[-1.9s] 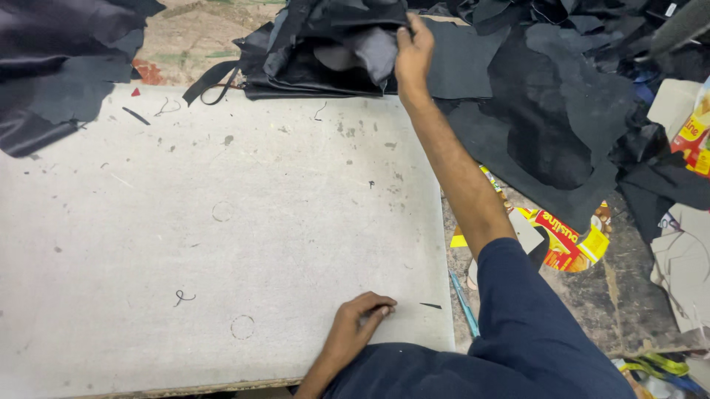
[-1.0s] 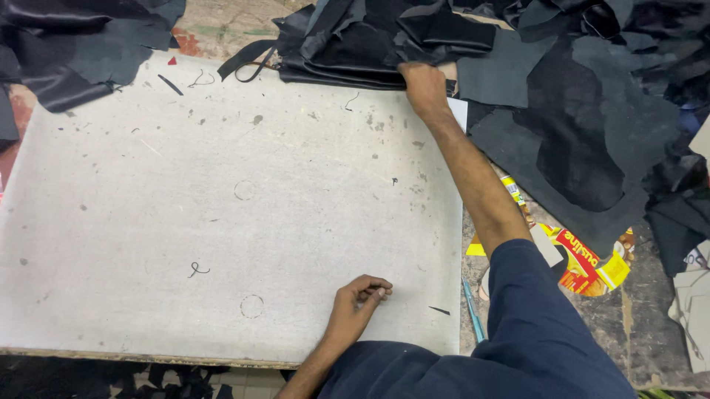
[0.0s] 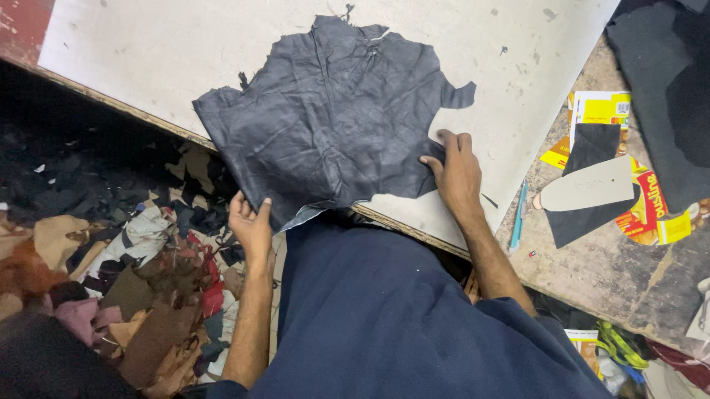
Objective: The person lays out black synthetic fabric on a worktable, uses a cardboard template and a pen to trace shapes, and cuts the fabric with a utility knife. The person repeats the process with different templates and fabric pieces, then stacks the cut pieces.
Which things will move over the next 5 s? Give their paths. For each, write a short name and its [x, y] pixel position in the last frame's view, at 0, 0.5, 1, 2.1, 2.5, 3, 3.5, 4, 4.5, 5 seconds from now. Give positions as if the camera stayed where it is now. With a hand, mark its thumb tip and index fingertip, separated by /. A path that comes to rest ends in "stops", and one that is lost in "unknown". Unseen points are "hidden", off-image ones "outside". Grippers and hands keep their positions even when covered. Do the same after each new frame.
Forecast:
small wrinkled black leather piece: [327, 122] [310, 124] outside [383, 92] [368, 87] [358, 87] [358, 96] stops
left hand: [269, 200]/[249, 185] [290, 203]/[258, 187] [211, 55]/outside [242, 78]/[201, 61] [226, 81]/[212, 88] [209, 100]/[202, 93] [200, 103]/[191, 98] [199, 105]/[188, 101] [190, 99]/[182, 101] [192, 100]/[182, 101]
right hand: [422, 160]/[441, 135] [402, 137]/[397, 116] outside [423, 156]/[451, 130] [382, 102]/[423, 75] [221, 100]/[262, 56] [463, 137]/[504, 122] [465, 136]/[505, 123] [469, 137]/[507, 126] [470, 138]/[509, 128]

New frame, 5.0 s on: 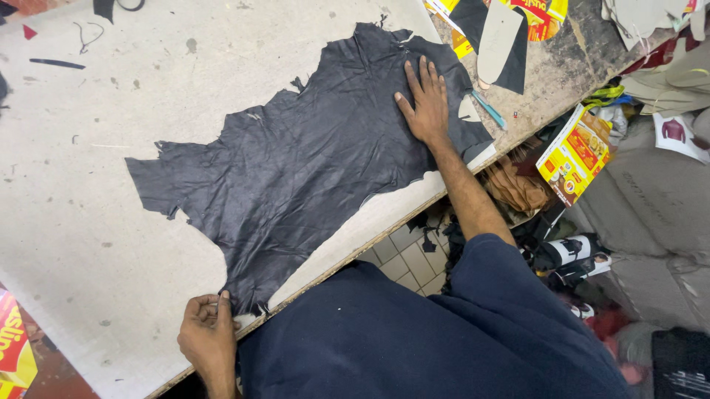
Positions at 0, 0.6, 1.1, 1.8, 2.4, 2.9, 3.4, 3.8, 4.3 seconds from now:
small wrinkled black leather piece: [311, 161] [311, 158] [307, 162] [303, 160] [330, 148] [363, 134] [391, 114] stops
left hand: [225, 294]/[219, 302] [229, 292]/[222, 299] [228, 297]/[220, 305] [223, 301]/[214, 304] [298, 190]/[270, 162] [236, 187]/[183, 185] [288, 145]/[239, 165] [454, 106]/[427, 78] [441, 98]/[431, 83]
right hand: [395, 96]/[409, 63] [400, 93]/[412, 61] [403, 93]/[415, 62] [382, 126]/[402, 91] [299, 254]/[275, 213] [425, 119]/[427, 79] [460, 73]/[454, 49] outside outside

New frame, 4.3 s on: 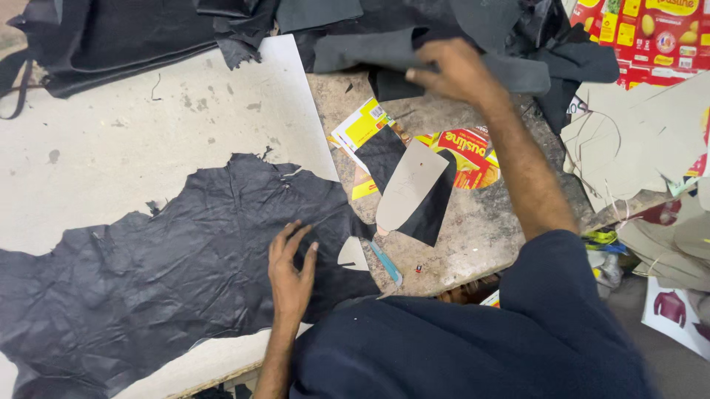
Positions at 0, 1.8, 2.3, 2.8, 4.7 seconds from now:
large black leather hide with grey back: [433, 50] [298, 133] [70, 258] outside [11, 274]
glossy black leather piece: hidden [104, 190] [65, 330] [35, 359] outside
left hand: [314, 246]/[307, 227] outside outside outside outside

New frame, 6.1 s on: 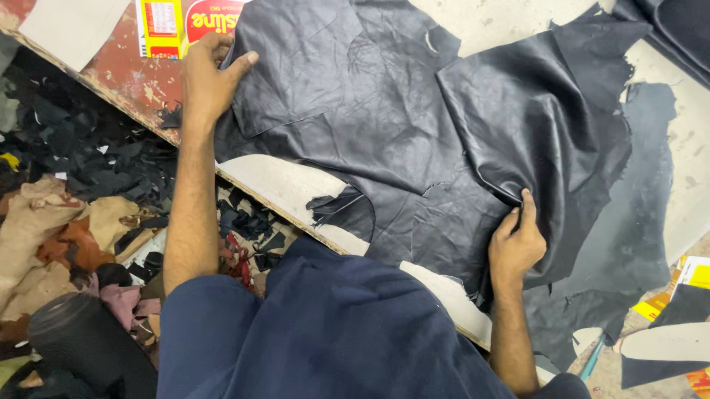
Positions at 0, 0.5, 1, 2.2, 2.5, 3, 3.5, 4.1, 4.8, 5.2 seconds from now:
large black leather hide with grey back: [555, 150] [555, 154] [559, 153] [595, 191] [494, 204] [449, 193] [445, 195] [322, 277] [477, 235] [466, 235]
glossy black leather piece: [333, 100] [315, 55] outside [271, 27] [271, 27] [271, 27] [271, 27] [271, 27] hidden hidden
right hand: [517, 210]/[527, 191] [514, 206]/[525, 189] [510, 205]/[522, 188] [579, 214]/[579, 191] [396, 281]/[408, 243] [474, 278]/[513, 269] [470, 273]/[487, 274] [350, 356]/[377, 398] [512, 347]/[543, 332] [494, 351]/[520, 333]

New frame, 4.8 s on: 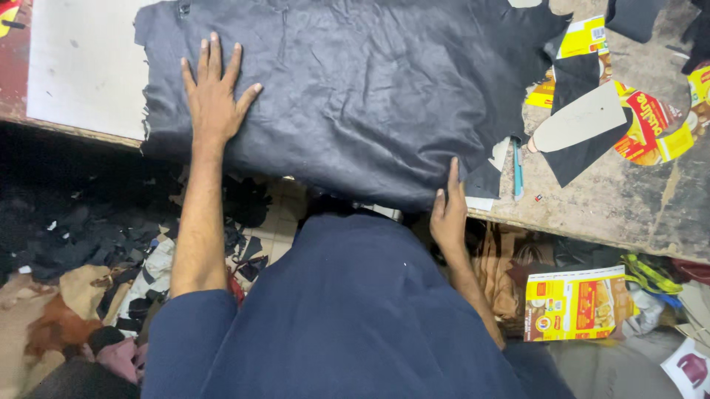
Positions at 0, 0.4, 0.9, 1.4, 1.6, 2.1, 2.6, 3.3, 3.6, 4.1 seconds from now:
large black leather hide with grey back: [349, 94] [345, 103] [335, 103] [343, 113] [350, 109] [350, 108] [349, 106] [343, 99] [334, 94] [329, 101]
left hand: [261, 86]/[237, 44] [171, 76]/[129, 61] [154, 87]/[138, 94] [155, 78]/[142, 96] [161, 78]/[144, 94] [155, 75]/[144, 93] [150, 72]/[142, 91] [167, 78]/[158, 66] [185, 89]/[136, 26] [178, 136]/[172, 108]
right hand: [442, 192]/[456, 160] [436, 209]/[449, 180] [434, 215]/[435, 194] [439, 215]/[453, 188] [442, 214]/[456, 184] [443, 214]/[457, 183] [441, 212]/[453, 184] [501, 122]/[517, 100] [496, 109]/[514, 83] [489, 125]/[504, 110]

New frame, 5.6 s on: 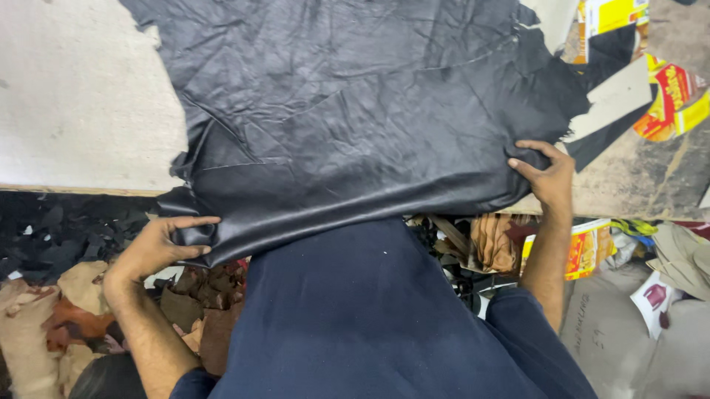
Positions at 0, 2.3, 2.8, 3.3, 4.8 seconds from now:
right hand: [511, 164]/[521, 146] [623, 226]/[642, 219] [562, 261]/[577, 266] [647, 137]/[669, 123] [320, 168]/[312, 160]

